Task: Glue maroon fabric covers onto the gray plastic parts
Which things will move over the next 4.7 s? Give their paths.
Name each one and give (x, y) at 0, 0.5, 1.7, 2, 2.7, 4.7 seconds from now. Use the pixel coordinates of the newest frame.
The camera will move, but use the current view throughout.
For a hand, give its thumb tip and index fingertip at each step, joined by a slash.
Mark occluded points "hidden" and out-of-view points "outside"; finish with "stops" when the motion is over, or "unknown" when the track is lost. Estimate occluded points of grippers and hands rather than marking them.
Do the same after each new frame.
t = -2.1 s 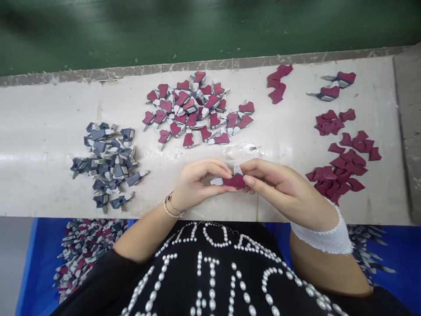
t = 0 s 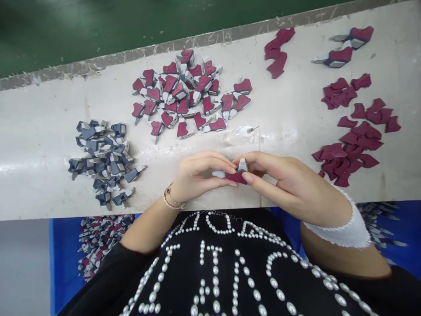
gray plastic part with maroon cover: (235, 176) (236, 179) (236, 182) (235, 181) (235, 179) (209, 152)
left hand: (239, 188)/(236, 174) (241, 194)/(237, 178) (239, 197)/(236, 180) (239, 196)/(235, 180) (239, 192)/(236, 178) (214, 158)/(203, 158)
right hand: (242, 172)/(236, 175) (243, 174)/(241, 180) (243, 179)/(232, 178) (242, 176)/(237, 180) (241, 172)/(239, 178) (249, 175)/(228, 151)

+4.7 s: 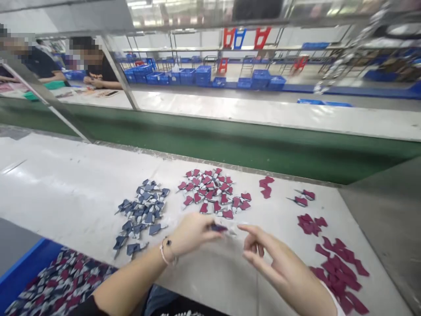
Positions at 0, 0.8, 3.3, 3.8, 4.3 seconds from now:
left hand: (224, 234)/(216, 232) (295, 303)/(290, 291) unknown
right hand: (245, 246)/(236, 229) (335, 261)/(270, 250) unknown

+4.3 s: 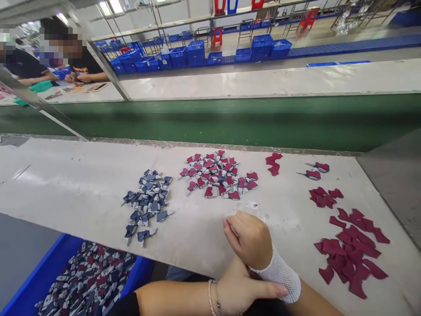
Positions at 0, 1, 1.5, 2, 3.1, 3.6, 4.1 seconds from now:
gray plastic part: hidden (164, 189) (228, 209) (229, 214) (236, 225) stops
clear glue bottle: (251, 207) (252, 209) (257, 210) (258, 207) (263, 221) (257, 224) (255, 223)
left hand: (285, 293)/(272, 248) (171, 193)/(168, 186) (233, 220)/(230, 204) (232, 223)/(233, 210) (239, 236)/(246, 216) stops

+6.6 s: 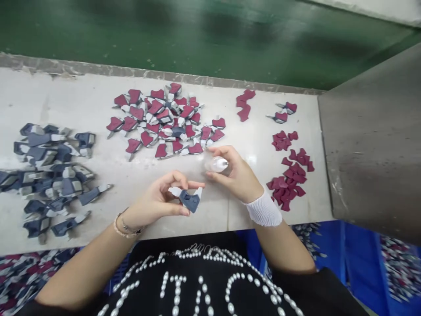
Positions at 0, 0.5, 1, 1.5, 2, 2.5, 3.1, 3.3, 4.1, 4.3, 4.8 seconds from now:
gray plastic part: (189, 199) (190, 196) (197, 192) (195, 197) (200, 196) (201, 196) (203, 201) (204, 203) (199, 208) (199, 213) (199, 215)
maroon fabric cover: hidden (277, 145) (285, 155) (221, 207) (206, 206) (205, 200) (207, 205) (207, 208) (200, 213) (200, 214) (202, 217)
left hand: (191, 213)/(184, 191) (193, 208)/(184, 189) (203, 206)/(189, 195) (203, 208)/(195, 191) (203, 208)/(198, 196) (208, 211)/(203, 196) (210, 220)/(207, 202) (210, 221)/(208, 205) (204, 220)/(201, 213) (206, 222)/(199, 218) (206, 222)/(201, 217)
right hand: (205, 173)/(211, 157) (278, 143)/(279, 144) (282, 158)/(285, 145) (225, 207)/(221, 200) (209, 203)/(213, 205) (209, 194)/(214, 200) (210, 198)/(207, 200) (208, 199)/(211, 205) (211, 212)/(193, 205) (214, 214)/(191, 209) (207, 219)/(195, 217)

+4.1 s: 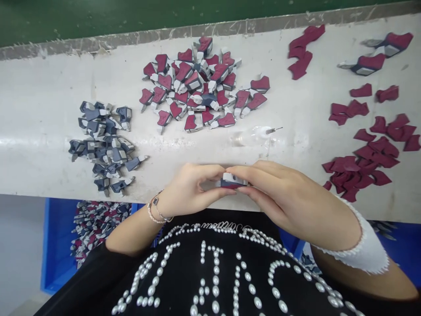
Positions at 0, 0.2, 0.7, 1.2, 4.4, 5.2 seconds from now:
maroon fabric cover: (232, 186) (232, 187) (235, 191) (237, 194) hidden hidden
clear glue bottle: (254, 135) (254, 135) (254, 135) (254, 135) (254, 135) (285, 151)
gray plastic part: (124, 113) (124, 113) (124, 113) (124, 113) (140, 124) (197, 151)
left hand: (236, 194)/(232, 186) (239, 196)/(230, 191) (238, 196)/(232, 191) (242, 205)/(232, 204) (156, 133)/(138, 112) (182, 143)/(194, 138)
right hand: (246, 186)/(225, 177) (250, 188)/(223, 180) (240, 193)/(226, 189) (242, 194)/(228, 190) (286, 151)/(294, 136) (281, 155)/(272, 144)

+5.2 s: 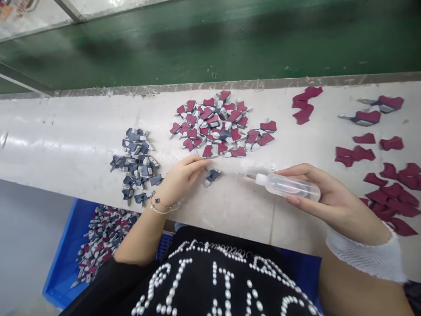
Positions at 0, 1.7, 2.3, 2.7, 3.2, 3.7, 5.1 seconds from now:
clear glue bottle: (289, 187) hidden (289, 233) (287, 233) (289, 230) (291, 237) hidden
gray plastic part: (212, 176) (239, 202) (237, 205) (236, 204) (237, 205) (234, 200) (233, 203)
left hand: (200, 168)/(210, 165) (251, 223)/(243, 199) (251, 225)/(244, 203) (249, 223)/(243, 202) (250, 223)/(244, 202) (244, 216)/(237, 197) (237, 216)/(235, 198)

